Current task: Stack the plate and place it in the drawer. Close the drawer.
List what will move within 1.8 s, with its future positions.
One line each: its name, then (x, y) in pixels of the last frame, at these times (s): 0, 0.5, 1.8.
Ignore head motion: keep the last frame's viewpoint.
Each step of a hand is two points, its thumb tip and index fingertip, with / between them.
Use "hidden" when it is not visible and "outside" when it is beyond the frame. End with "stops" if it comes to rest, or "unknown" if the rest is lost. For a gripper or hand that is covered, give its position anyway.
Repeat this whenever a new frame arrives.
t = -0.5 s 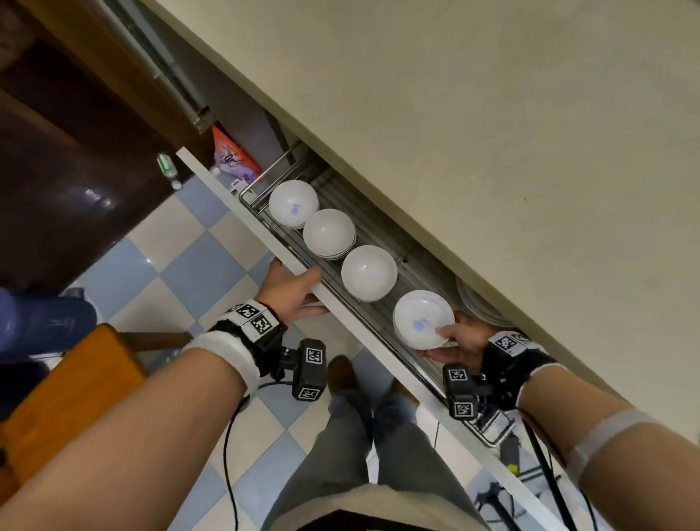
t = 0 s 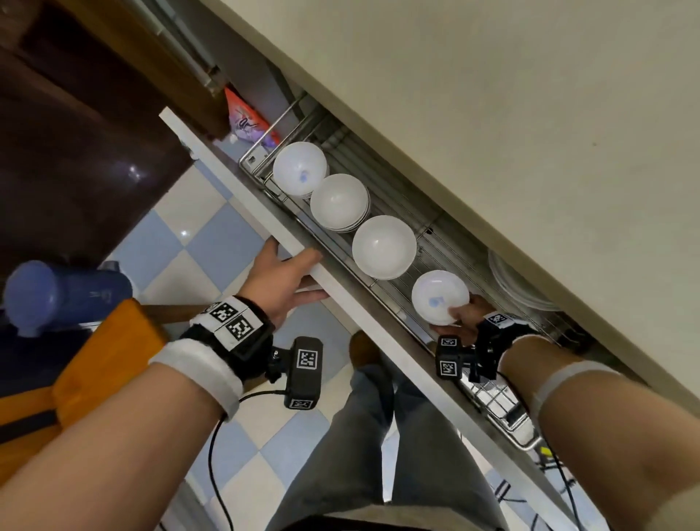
white-fronted drawer with wire rack: (355, 301) (366, 311) (409, 225)
left hand: (319, 253)/(308, 240) (324, 255)/(310, 242) (308, 177)/(321, 163)
right hand: (444, 317)/(452, 306) (463, 311)/(463, 316) (459, 329)/(504, 323)

